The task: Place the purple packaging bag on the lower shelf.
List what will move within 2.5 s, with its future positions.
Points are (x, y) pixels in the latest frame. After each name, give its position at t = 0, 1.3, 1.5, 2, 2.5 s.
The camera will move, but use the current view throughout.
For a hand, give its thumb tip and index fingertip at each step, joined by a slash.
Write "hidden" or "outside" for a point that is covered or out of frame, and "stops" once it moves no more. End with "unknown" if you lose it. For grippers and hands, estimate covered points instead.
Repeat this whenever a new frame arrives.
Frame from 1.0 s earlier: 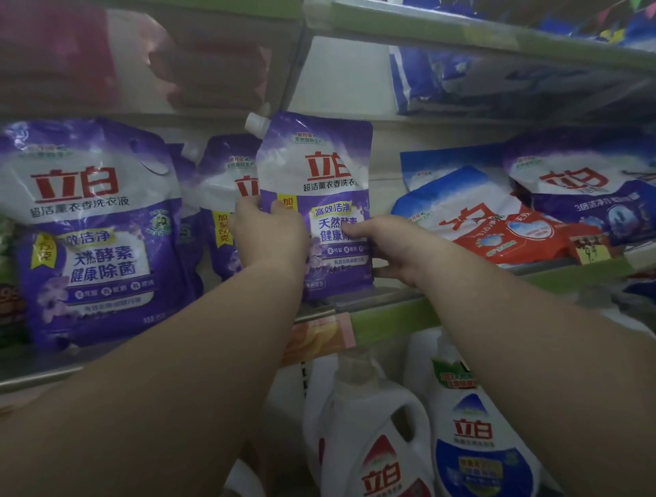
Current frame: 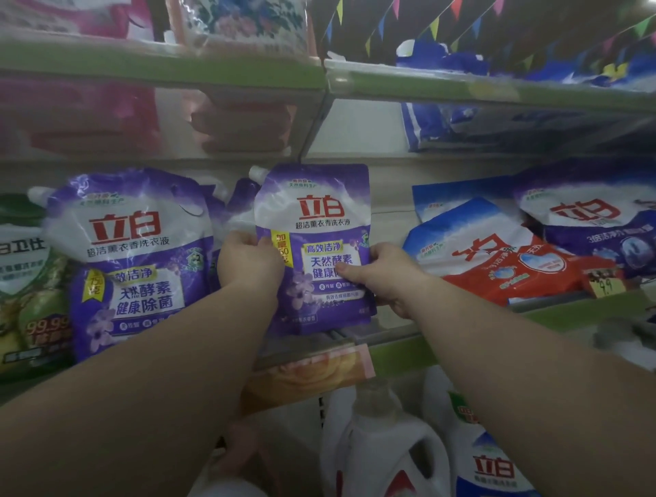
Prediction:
small purple detergent pouch: (316, 247) (284, 250) stops
left hand: (259, 235)/(260, 241) (261, 239)/(234, 212) (265, 237)/(242, 213) (282, 249)/(268, 230) (291, 265)/(272, 237)
right hand: (333, 266)/(349, 262) (300, 274)/(324, 261) (294, 275)/(323, 262) (298, 277)/(325, 261) (297, 275)/(328, 261)

